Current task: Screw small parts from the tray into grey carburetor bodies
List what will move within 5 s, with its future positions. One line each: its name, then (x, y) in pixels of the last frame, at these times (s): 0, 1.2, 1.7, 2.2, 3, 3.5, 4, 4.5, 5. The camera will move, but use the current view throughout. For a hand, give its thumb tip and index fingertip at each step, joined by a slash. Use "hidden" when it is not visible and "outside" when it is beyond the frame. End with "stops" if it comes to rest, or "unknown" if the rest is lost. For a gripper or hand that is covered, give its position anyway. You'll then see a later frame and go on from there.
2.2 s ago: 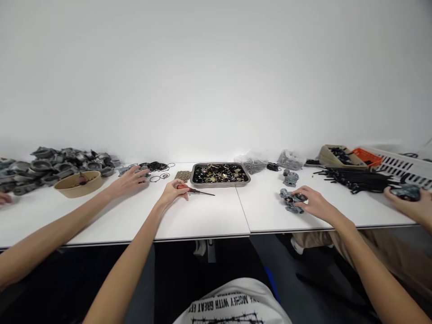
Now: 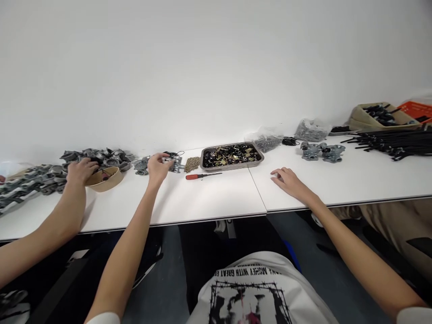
grey carburetor body: (173, 163) (233, 191) stops
black lever with brass shaft: hidden hidden hidden hidden hidden (232, 153) (207, 165) stops
left hand: (174, 162)/(170, 158) (186, 165)/(186, 163) (192, 163)/(191, 161) (197, 159)/(195, 157) (195, 160)/(191, 161) (196, 160)/(191, 161) (204, 162)/(200, 162) (210, 162)/(207, 160) (215, 162)/(209, 157)
right hand: (273, 178)/(271, 176) (222, 156)/(225, 153) (221, 150)/(224, 154) (203, 161)/(206, 167) (233, 155)/(234, 151) (232, 155)/(230, 153) (213, 171)/(204, 162) (214, 164)/(202, 159) (214, 164)/(205, 164)

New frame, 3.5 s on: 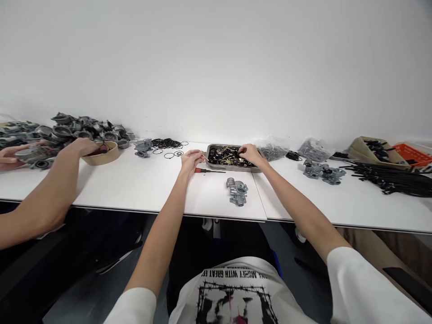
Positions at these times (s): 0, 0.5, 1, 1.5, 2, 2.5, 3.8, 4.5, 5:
red-handled screwdriver: (205, 171) (205, 171) (205, 171) (205, 171) (205, 171) (205, 171) (205, 171) (214, 169) (200, 165)
black lever with brass shaft: (239, 153) (215, 159) (219, 159) (219, 158) (215, 178) (219, 188) (231, 187) stops
left hand: (204, 152)/(199, 152) (213, 155)/(207, 154) (219, 157)/(215, 155) (226, 158)/(219, 152) (220, 176)/(213, 175) (224, 185)/(216, 186) (235, 190)/(233, 186) (213, 170)/(214, 167) (201, 166)/(196, 162)
right hand: (239, 155)/(237, 153) (218, 167)/(211, 155) (221, 160)/(211, 153) (223, 160)/(214, 157) (234, 168)/(230, 167) (233, 169)/(227, 181) (243, 169)/(233, 176) stops

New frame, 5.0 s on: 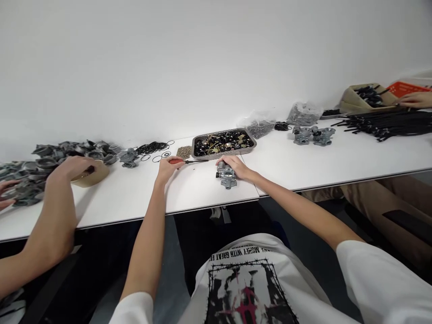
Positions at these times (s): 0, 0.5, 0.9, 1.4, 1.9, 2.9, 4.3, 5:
red-handled screwdriver: (185, 162) (172, 160) (170, 159) (168, 159) (176, 158) (176, 158) (176, 159) (176, 153)
left hand: (186, 163)/(181, 160) (168, 150)/(167, 154) (165, 150)/(164, 155) (163, 149)/(162, 154) (169, 148)/(170, 153) (169, 149)/(172, 153) (170, 151)/(170, 153) (167, 143)/(169, 147)
right hand: (221, 156)/(217, 166) (218, 158)/(216, 166) (218, 161)/(215, 166) (217, 162)/(215, 167) (206, 165)/(204, 163) (204, 168)/(205, 168) (208, 165)/(208, 166) (223, 185)/(214, 172)

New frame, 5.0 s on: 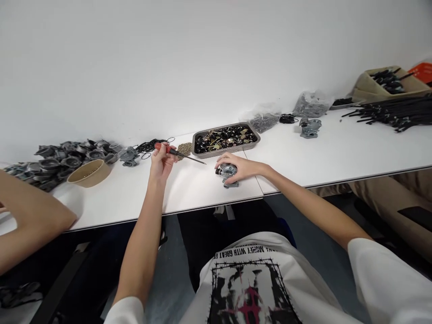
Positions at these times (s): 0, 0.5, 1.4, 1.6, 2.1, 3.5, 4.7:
red-handled screwdriver: (175, 152) (179, 141) (202, 146) (207, 148) (211, 149) (223, 155) (219, 156)
left hand: (166, 141)/(168, 145) (170, 126)/(171, 130) (204, 141)/(199, 135) (210, 144)/(204, 138) (216, 147)/(212, 141) (228, 156)/(232, 139) (228, 161)/(227, 152)

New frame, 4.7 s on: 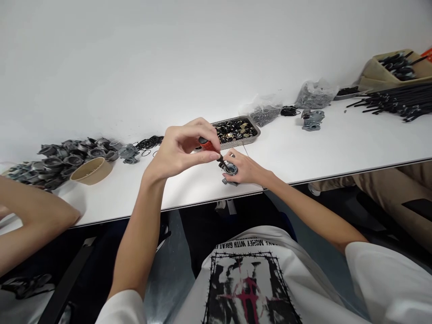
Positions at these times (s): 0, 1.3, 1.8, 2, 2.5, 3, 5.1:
left hand: (221, 155)/(221, 146) (215, 143)/(221, 132) (221, 147)/(223, 130) (223, 148)/(223, 138) (222, 143)/(224, 128) (224, 143)/(226, 130) (205, 160)/(202, 155)

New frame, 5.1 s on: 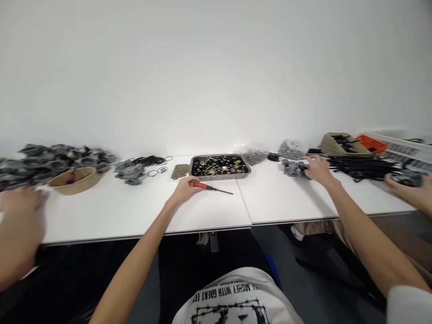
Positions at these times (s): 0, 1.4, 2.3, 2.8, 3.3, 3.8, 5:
grey carburetor body: (132, 173) (169, 173) (215, 205) stops
left hand: (202, 188)/(200, 182) (168, 167)/(164, 164) (207, 188)/(208, 181) (179, 169)/(180, 170) (184, 173)/(185, 171) stops

